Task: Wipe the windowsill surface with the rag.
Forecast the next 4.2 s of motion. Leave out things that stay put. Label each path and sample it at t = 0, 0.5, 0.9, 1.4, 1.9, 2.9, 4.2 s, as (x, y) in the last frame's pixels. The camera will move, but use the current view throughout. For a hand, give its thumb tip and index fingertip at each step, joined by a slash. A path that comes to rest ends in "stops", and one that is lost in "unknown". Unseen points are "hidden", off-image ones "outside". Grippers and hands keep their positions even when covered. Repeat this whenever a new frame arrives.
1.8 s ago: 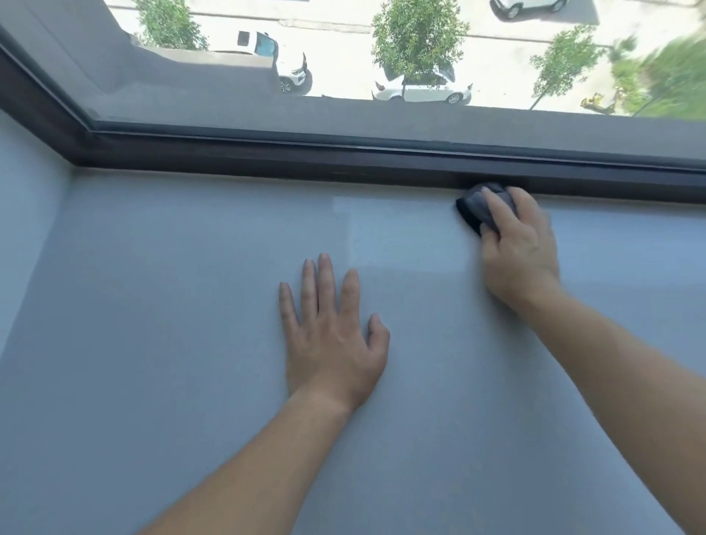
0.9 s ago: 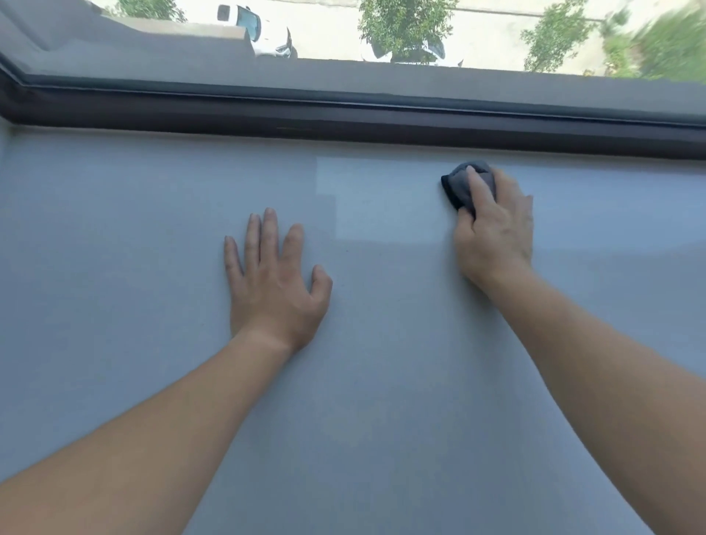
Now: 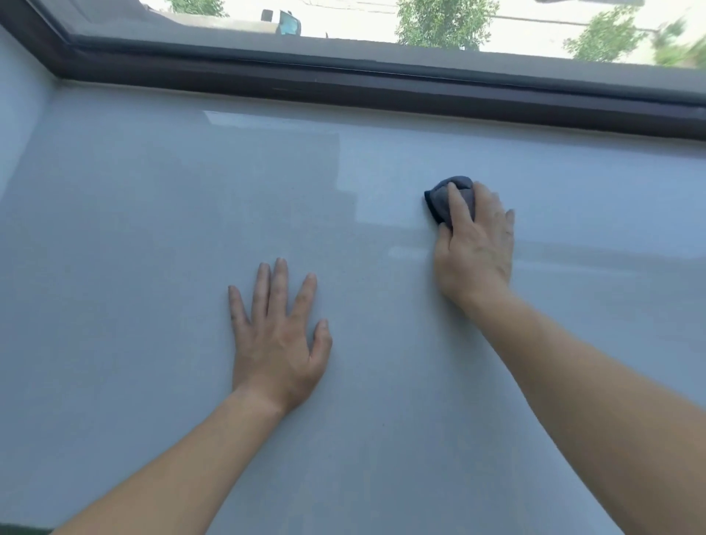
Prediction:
dark gray rag: (451, 202) (438, 236) (436, 258) (408, 320) (360, 381) (360, 505) (447, 337)
left hand: (321, 323)/(307, 279) (320, 322)/(306, 276) (318, 321)/(306, 275) (287, 403)/(288, 348) (283, 409)/(288, 354) (311, 410)/(306, 353) (387, 380)/(378, 330)
right hand: (446, 226)/(454, 188) (436, 263)/(439, 224) (436, 284)/(440, 244) (401, 350)/(409, 306) (360, 420)/(360, 369) outside/(355, 492) (454, 372)/(439, 325)

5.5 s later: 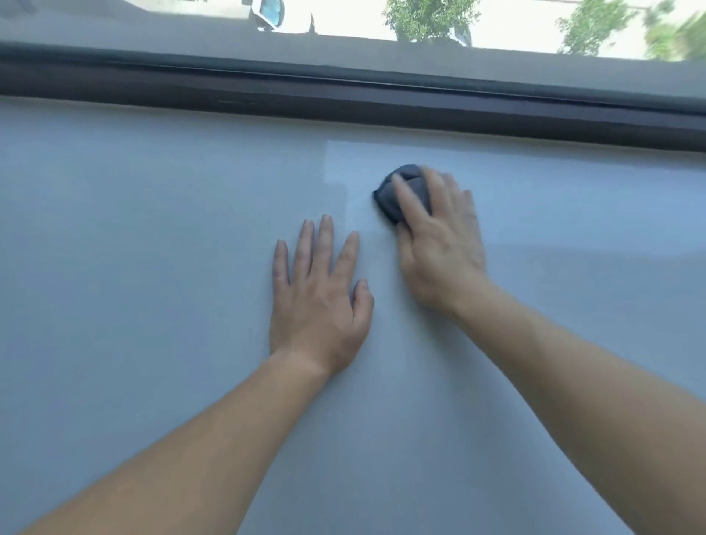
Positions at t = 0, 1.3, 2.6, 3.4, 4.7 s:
dark gray rag: (403, 194) (508, 208) (565, 334) (567, 455) (680, 444)
left hand: (358, 280)/(347, 233) (377, 303)/(368, 266) (454, 405)/(425, 340) (437, 513)/(417, 437) (524, 449)/(500, 388)
right hand: (407, 224)/(402, 180) (508, 238)/(507, 193) (567, 373)/(562, 318) (569, 491)/(566, 436) (681, 484)/(682, 425)

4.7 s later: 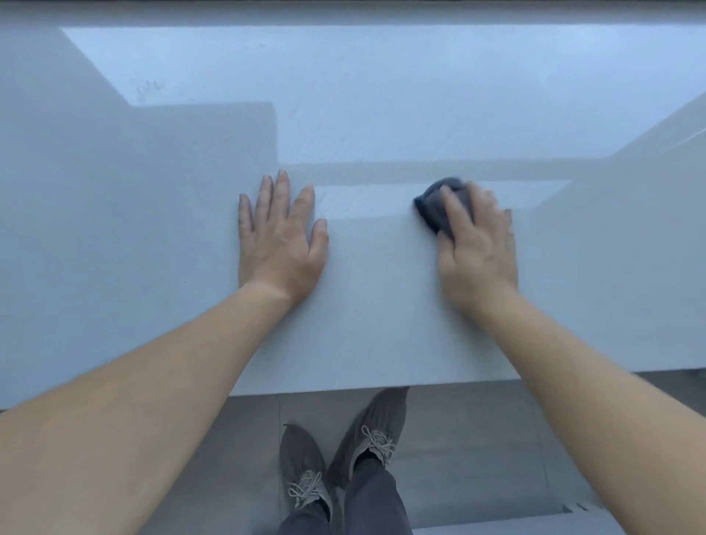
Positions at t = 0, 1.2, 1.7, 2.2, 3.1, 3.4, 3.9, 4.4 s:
dark gray rag: (445, 205) (382, 107) (402, 34) (369, 16) (467, 33) (423, 90) (440, 109) (452, 115)
left hand: (318, 220)/(303, 183) (321, 103)/(307, 80) (323, 97)/(307, 72) (322, 102)/(306, 77) (378, 134)/(359, 114) (378, 140)/(357, 113) (378, 135)/(357, 108) (378, 134)/(357, 104)
right hand: (448, 236)/(446, 192) (400, 128)/(381, 93) (405, 57)/(403, 24) (377, 36)/(369, 6) (473, 53)/(466, 24) (436, 115)/(418, 84) (457, 130)/(438, 97) (465, 136)/(452, 106)

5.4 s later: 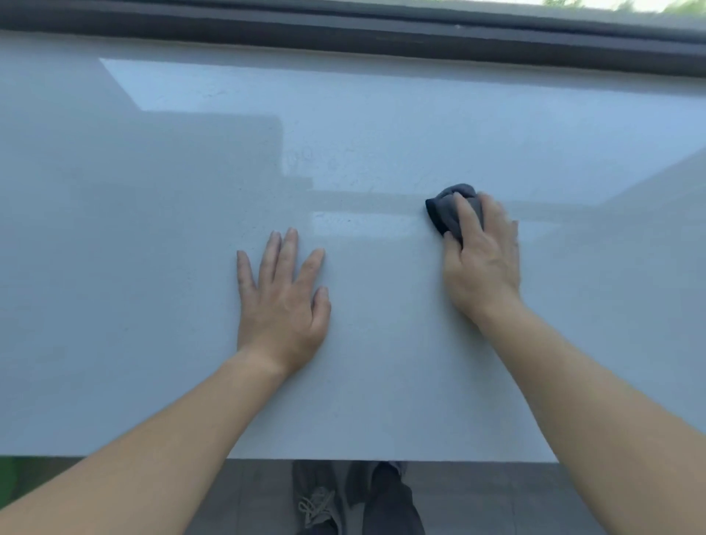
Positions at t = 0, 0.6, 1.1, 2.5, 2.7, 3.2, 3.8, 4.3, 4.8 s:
dark gray rag: (455, 212) (399, 290) (357, 383) (498, 375) (544, 242) (533, 195) (461, 195) (458, 138) (429, 74)
left hand: (320, 289)/(314, 253) (318, 289)/(314, 249) (316, 287)/(312, 249) (433, 292)/(417, 249) (434, 292)/(418, 249) (433, 291)/(415, 251) (424, 180)/(410, 149) (424, 162)/(405, 127) (422, 163)/(401, 130)
right hand: (450, 236)/(453, 201) (403, 326)/(395, 280) (374, 422)/(351, 370) (518, 409)/(491, 365) (548, 268)/(547, 227) (524, 220)/(528, 180) (469, 224)/(454, 187) (469, 159)/(454, 129) (436, 94)/(430, 66)

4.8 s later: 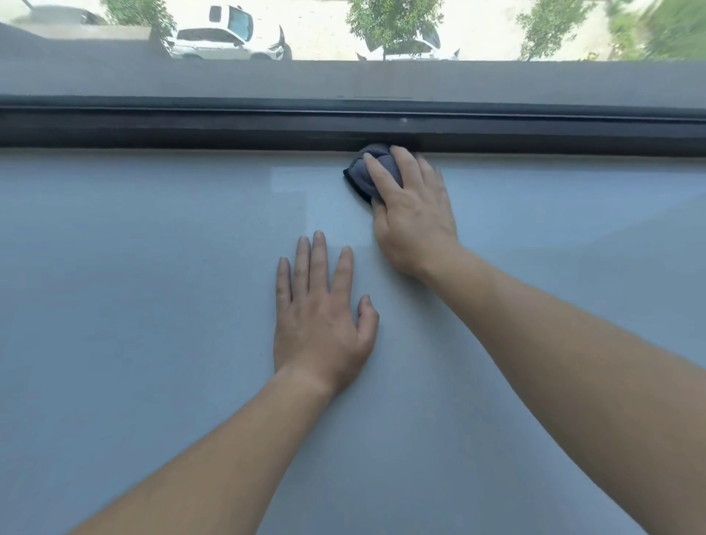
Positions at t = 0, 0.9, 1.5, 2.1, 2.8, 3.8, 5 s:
dark gray rag: (373, 173) (482, 239) (508, 290) (563, 292) (508, 457) outside (608, 498)
left hand: (361, 296)/(339, 248) (364, 298)/(342, 248) (420, 375)/(392, 326) (437, 455)/(406, 393) (434, 457)/(411, 392) outside/(418, 472) (536, 477)/(514, 407)
right hand: (381, 199)/(374, 161) (488, 269)/(481, 226) (529, 317)/(510, 273) (566, 321)/(567, 271) (533, 491)/(506, 441) outside outside/(607, 484)

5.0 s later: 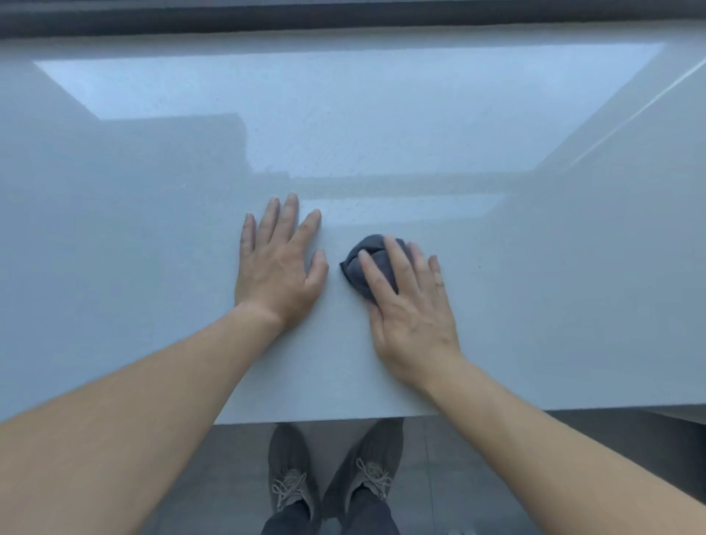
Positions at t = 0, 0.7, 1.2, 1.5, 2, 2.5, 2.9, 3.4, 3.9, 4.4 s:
dark gray rag: (374, 266) (461, 136) (446, 102) (392, 125) (405, 58) (370, 40) (482, 38) (480, 50) (481, 81) (452, 147)
left hand: (318, 252)/(311, 209) (319, 252)/(312, 215) (319, 167)/(309, 136) (325, 130)/(315, 97) (325, 130)/(316, 99) (327, 131)/(316, 102) (326, 130)/(315, 98) (360, 135)/(353, 108) (403, 184)/(386, 152) (404, 181)/(386, 150)
right hand: (379, 304)/(371, 253) (461, 162)/(465, 124) (445, 126)/(452, 90) (406, 147)/(392, 113) (411, 78)/(407, 48) (367, 61)/(372, 28) (476, 55)/(486, 28) (478, 70)/(484, 37) (483, 110)/(481, 74) (463, 181)/(450, 135)

